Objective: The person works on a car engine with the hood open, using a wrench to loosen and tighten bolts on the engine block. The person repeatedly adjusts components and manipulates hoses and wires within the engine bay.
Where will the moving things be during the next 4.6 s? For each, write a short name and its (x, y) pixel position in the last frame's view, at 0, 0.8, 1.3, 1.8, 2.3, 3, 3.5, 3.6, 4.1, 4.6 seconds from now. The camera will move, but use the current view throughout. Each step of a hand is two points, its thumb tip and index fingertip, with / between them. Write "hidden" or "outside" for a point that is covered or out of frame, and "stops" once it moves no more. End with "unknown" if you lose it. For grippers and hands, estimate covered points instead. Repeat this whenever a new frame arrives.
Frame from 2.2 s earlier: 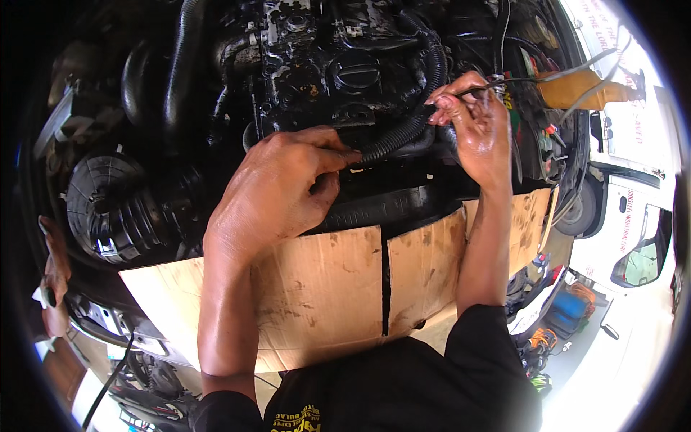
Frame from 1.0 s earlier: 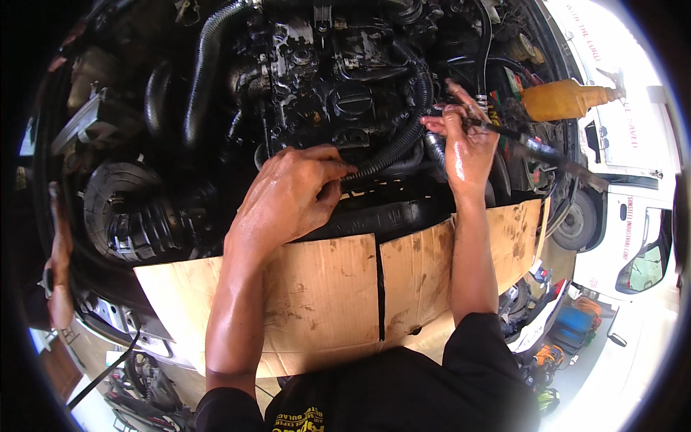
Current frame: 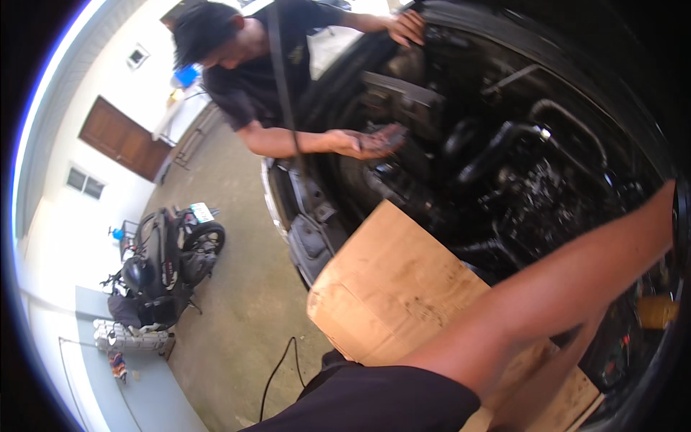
feeler gauge with long thin metal blades: hidden (603, 337) (608, 333) (590, 329) (585, 322) (575, 285) (576, 235) (573, 253) (597, 227) (594, 223)
left hand: (597, 261)/(601, 250) (550, 196)/(560, 192) (549, 180)/(553, 172) (545, 175)/(552, 168) (547, 176)/(553, 170) (582, 296)/(579, 288) (578, 247)/(578, 222) (577, 242)/(576, 222) (573, 235)/(577, 222) (559, 214)/(554, 204)
right hand: (596, 266)/(594, 267) (579, 278)/(581, 267) (583, 274)/(585, 264) (578, 261)/(580, 249) (577, 255)/(580, 244) (580, 255)/(588, 238) (566, 259)/(580, 239) (566, 262)/(584, 239) (595, 251)/(601, 239) (594, 235)/(597, 230)

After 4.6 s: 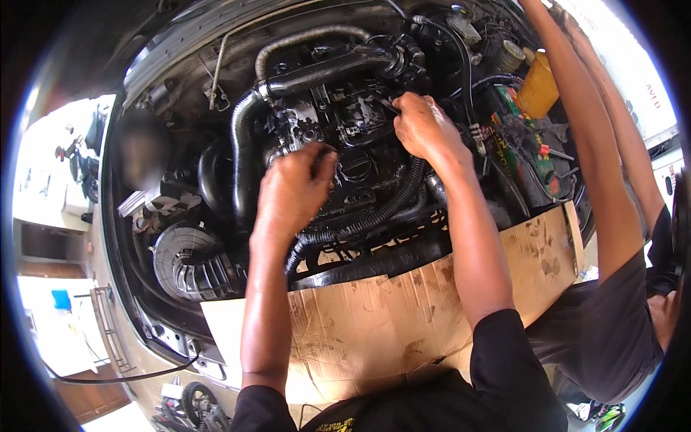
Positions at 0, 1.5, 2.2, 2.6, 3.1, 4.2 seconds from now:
feeler gauge with long thin metal blades: (392, 107) hidden (395, 98) (417, 102) (420, 94) (434, 85)
left hand: (330, 155)/(322, 148) (296, 140)/(289, 123) (296, 146)/(289, 131) (300, 147)/(294, 133) (308, 149)/(304, 136) (310, 152)/(306, 139)
right hand: (402, 117)/(403, 109) (378, 100)/(381, 98) (406, 110)/(413, 97) (418, 107)/(420, 96) (425, 101)/(428, 89) (436, 92)/(438, 83)

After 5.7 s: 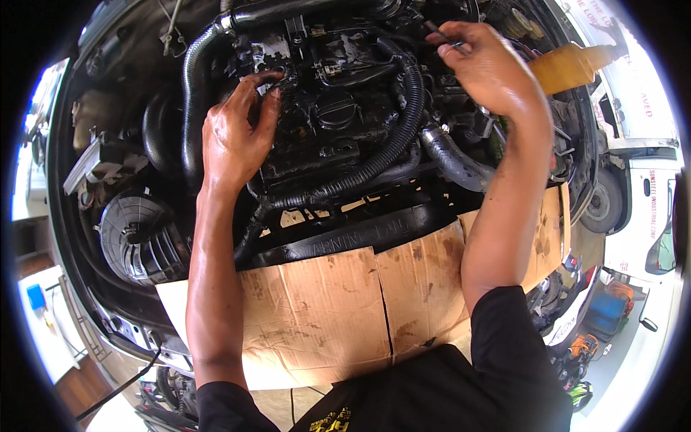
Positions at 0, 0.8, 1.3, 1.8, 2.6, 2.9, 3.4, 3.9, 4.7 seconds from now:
feeler gauge with long thin metal blades: (443, 36) (413, 72) (350, 106) (333, 88) (355, 3) (239, 2) outside (310, 3) outside
left hand: (274, 94)/(271, 78) (206, 76)/(206, 61) (180, 79)/(182, 72) (209, 73)/(209, 66) (255, 81)/(259, 68) (261, 80)/(261, 66) (270, 86)/(271, 72) (275, 88)/(278, 71) (268, 90)/(267, 77)
right hand: (446, 48)/(452, 31) (479, 87)/(474, 63) (406, 120)/(399, 94) (407, 91)/(361, 68) (279, 38)/outside (226, 73)/(237, 60) (258, 49)/(268, 50) (272, 47)/(274, 47) (259, 79)/(265, 76)

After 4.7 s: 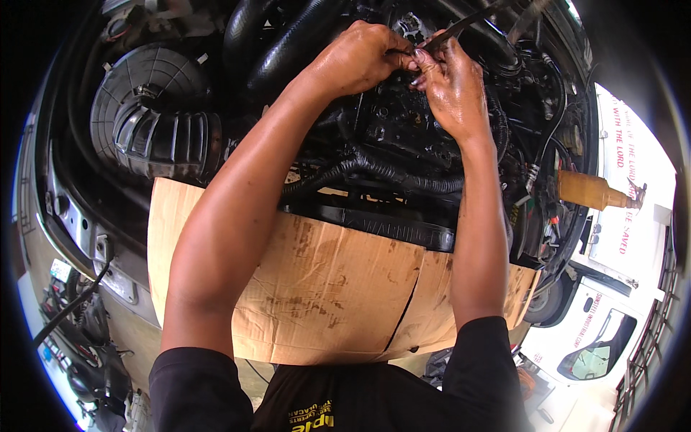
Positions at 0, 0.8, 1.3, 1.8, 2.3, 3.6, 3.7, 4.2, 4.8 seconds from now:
feeler gauge with long thin metal blades: (491, 11) (511, 34) (510, 42) (499, 42) (484, 50) (482, 85) (483, 75) (492, 54) (501, 51)
left hand: (410, 63)/(411, 51) (408, 64)/(402, 35) (410, 67)/(408, 42) (408, 65)/(411, 57) (405, 59)/(409, 54) (392, 64)/(404, 47) (386, 61)/(398, 50) (400, 75)/(408, 58) (392, 90)/(397, 79)
right hand: (417, 50)/(421, 52) (418, 54)/(413, 52) (426, 56)/(422, 62) (424, 55)/(419, 56) (430, 50)/(425, 53) (410, 65)/(410, 64) (411, 65)/(410, 63) (413, 64)/(418, 70) (417, 71)/(414, 79)

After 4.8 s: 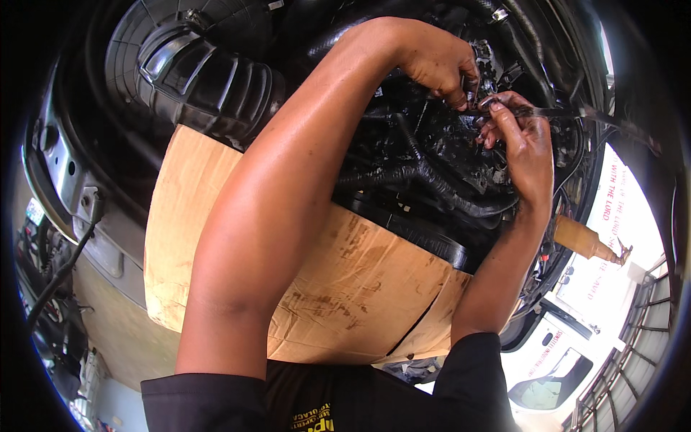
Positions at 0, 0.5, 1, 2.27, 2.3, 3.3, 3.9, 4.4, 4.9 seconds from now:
feeler gauge with long thin metal blades: (567, 113) (570, 92) (564, 83) (561, 123) (555, 116) (482, 119) (481, 130) (472, 133) (483, 133)
left hand: (457, 109)/(460, 98) (463, 99)/(470, 83) (461, 94)/(471, 78) (468, 105)/(480, 93) (466, 106)/(478, 94) (471, 52)/(470, 42) (461, 47)/(469, 33) (461, 43)/(462, 32) (457, 46)/(459, 36)
right hand: (489, 101)/(481, 106) (494, 80)/(487, 94) (493, 70)/(481, 88) (509, 98)/(496, 103) (507, 98)/(494, 103) (492, 120)/(485, 112) (487, 132)/(462, 120) (479, 128)/(467, 118) (487, 133)/(474, 124)

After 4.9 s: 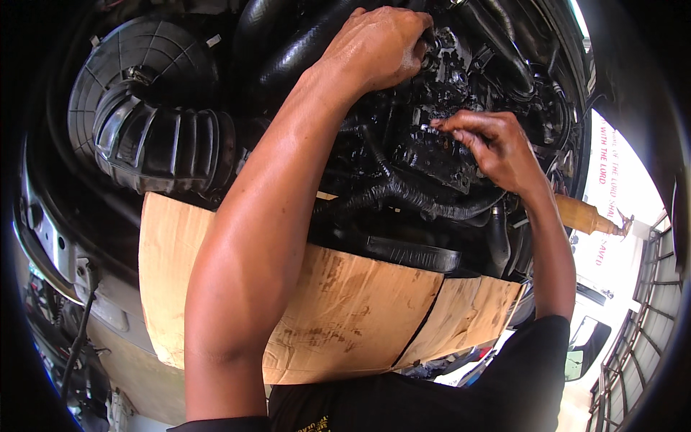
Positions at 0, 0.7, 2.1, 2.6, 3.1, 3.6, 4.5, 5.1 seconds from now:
feeler gauge with long thin metal blades: (459, 130) (547, 111) (546, 117) (548, 112) (551, 114) (558, 133) (478, 121) (476, 117)
left hand: (416, 41)/(417, 29) (417, 33)/(414, 20) (417, 48)/(410, 39) (414, 48)/(408, 40) (415, 51)/(406, 42) (419, 44)/(416, 31) (418, 32)/(427, 19) (417, 41)/(420, 20)
right hand: (463, 128)/(448, 121) (452, 115)/(438, 109) (449, 122)/(442, 114) (454, 118)/(444, 110) (454, 120)/(445, 112) (453, 123)/(449, 113) (463, 121)/(452, 113) (460, 115)/(455, 110)

